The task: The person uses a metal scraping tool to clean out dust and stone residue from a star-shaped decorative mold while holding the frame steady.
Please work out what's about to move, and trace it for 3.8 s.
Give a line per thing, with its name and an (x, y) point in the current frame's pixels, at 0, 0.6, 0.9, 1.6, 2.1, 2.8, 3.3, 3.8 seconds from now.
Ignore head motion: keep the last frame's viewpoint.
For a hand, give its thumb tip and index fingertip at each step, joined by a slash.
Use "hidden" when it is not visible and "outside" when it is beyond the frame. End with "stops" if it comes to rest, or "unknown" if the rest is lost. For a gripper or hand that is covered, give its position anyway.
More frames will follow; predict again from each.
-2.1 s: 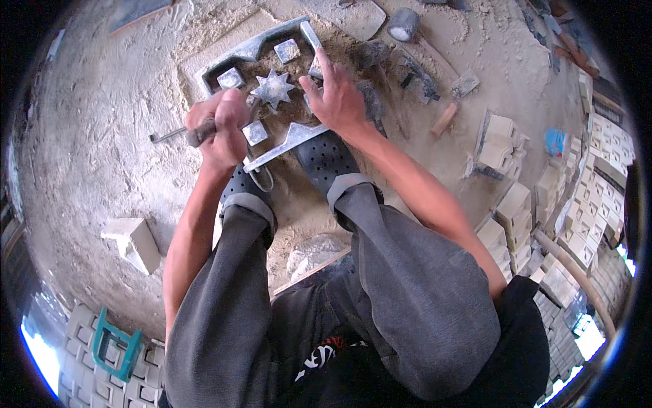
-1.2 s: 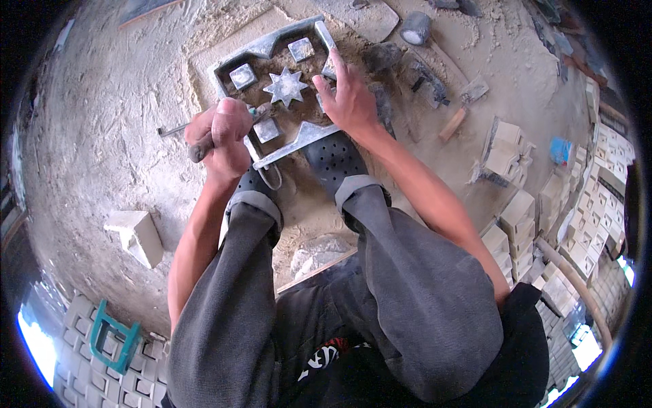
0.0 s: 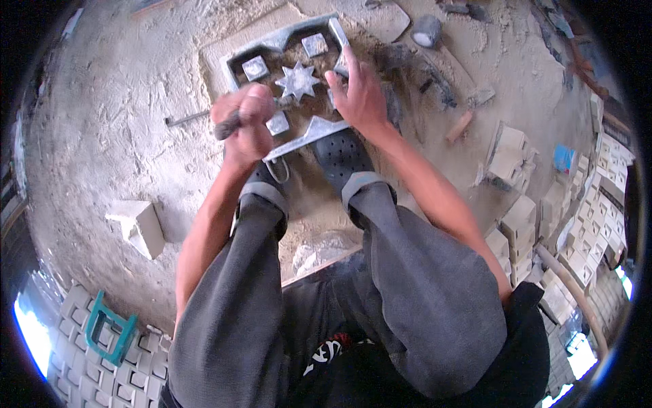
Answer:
metal scraping tool with green grip: (248, 116) (263, 114) (263, 107) (258, 109) (310, 96) (320, 92) (336, 111) (334, 96)
left hand: (250, 89)/(258, 119) (286, 91)/(277, 113) (279, 86)/(276, 106) (256, 119)/(223, 77) (256, 110)/(232, 96) (270, 107)/(231, 85) (318, 141)/(264, 80) unknown
right hand: (330, 79)/(349, 51) (329, 77)/(351, 48) (325, 75)/(346, 45) (239, 149)/(257, 121) (305, 75)/(308, 100) (296, 78)/(306, 97) (313, 108)/(321, 118) (309, 91)/(326, 108)

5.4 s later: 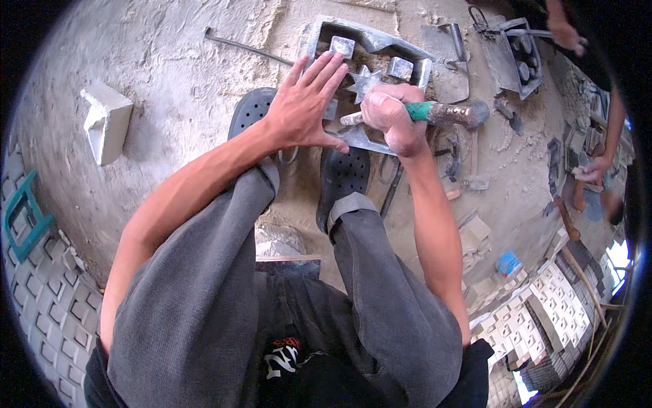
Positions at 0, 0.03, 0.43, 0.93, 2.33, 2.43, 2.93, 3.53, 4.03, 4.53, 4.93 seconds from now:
metal scraping tool with green grip: (405, 112) (400, 113) (396, 115) (396, 107) (386, 114) (394, 113) (433, 135) (435, 160) (418, 140) (501, 167) (455, 122)
right hand: (362, 101)/(369, 118) (362, 103)/(370, 121) (351, 105)/(371, 122) (368, 91)/(380, 119) (361, 96)/(365, 120) (369, 89)/(368, 113) (434, 104)/(421, 125) (445, 131)/(429, 151) (412, 109)/(400, 125) (532, 150)/(506, 172) (459, 98)/(450, 124)

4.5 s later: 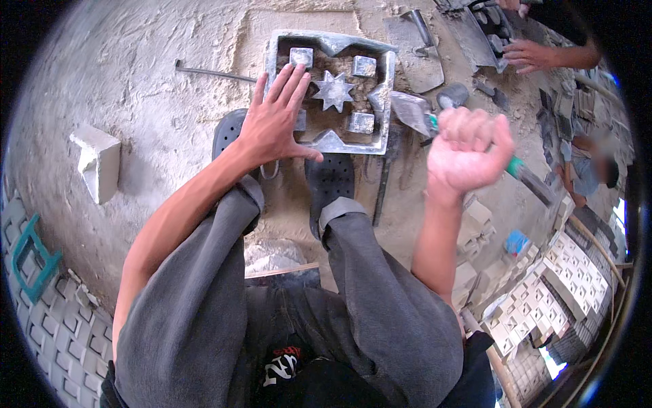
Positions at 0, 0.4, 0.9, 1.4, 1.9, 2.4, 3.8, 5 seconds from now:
metal scraping tool with green grip: (475, 146) (422, 109) (424, 109) (422, 106) (448, 112) (440, 93) (420, 104) (392, 96)
right hand: (506, 122)/(482, 150) (421, 84)/(418, 113) (415, 87)/(414, 113) (410, 85)/(406, 113) (461, 77)/(448, 111) (437, 60)/(426, 88) (415, 73)/(413, 104) (376, 77)/(380, 104)

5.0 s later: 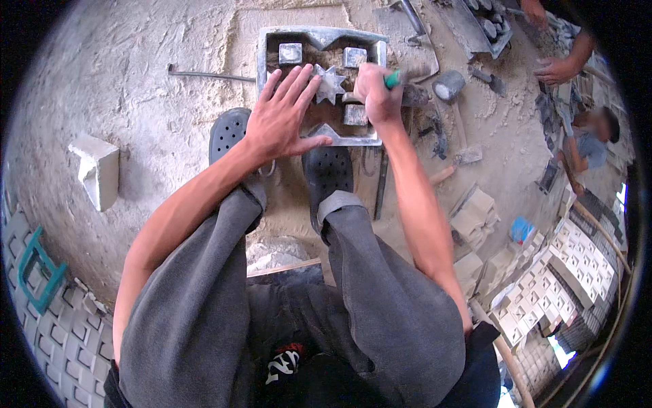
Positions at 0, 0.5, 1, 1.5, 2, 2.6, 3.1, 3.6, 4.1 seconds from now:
metal scraping tool with green grip: (383, 85) (380, 76) (408, 84) (407, 75) (414, 75) (400, 84) (389, 90) (368, 94) (382, 79)
right hand: (366, 67)/(372, 93) (362, 63)/(368, 89) (406, 56)/(401, 82) (398, 50)/(395, 73) (398, 47)/(397, 74) (372, 61)/(379, 85) (366, 67)/(369, 88) (350, 85)/(352, 100) (360, 69)/(365, 89)

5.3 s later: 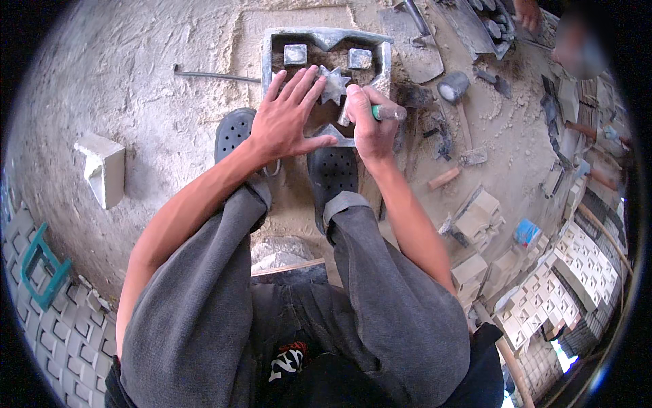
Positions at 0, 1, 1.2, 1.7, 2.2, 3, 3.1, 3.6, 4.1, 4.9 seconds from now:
metal scraping tool with green grip: (371, 112) (403, 118) (451, 94) (425, 64) (400, 76) (410, 111) (400, 108) (389, 96) (406, 83) (385, 63)
right hand: (352, 87)/(355, 114) (389, 95)/(389, 122) (475, 57)/(456, 93) (416, 28)/(411, 62) (384, 41)/(381, 69) (391, 89)/(389, 104) (383, 89)/(380, 103) (372, 79)/(370, 95) (389, 60)/(394, 90) (362, 49)/(372, 75)

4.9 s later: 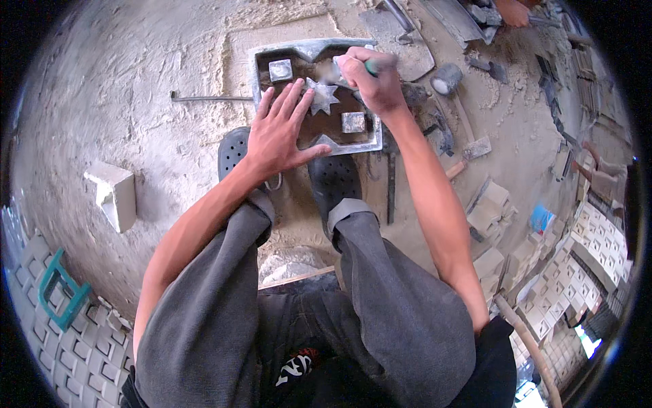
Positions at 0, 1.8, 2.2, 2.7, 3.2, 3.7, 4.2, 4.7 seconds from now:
metal scraping tool with green grip: (367, 67) (384, 69) (381, 72) (391, 73) (385, 81) (380, 73) (379, 53) (384, 72)
right hand: (341, 57)/(357, 81) (366, 52)/(378, 76) (363, 56)/(374, 82) (371, 52)/(378, 78) (368, 56)/(367, 77) (367, 49)/(369, 72) (357, 34)/(364, 56) (358, 49)/(363, 73)

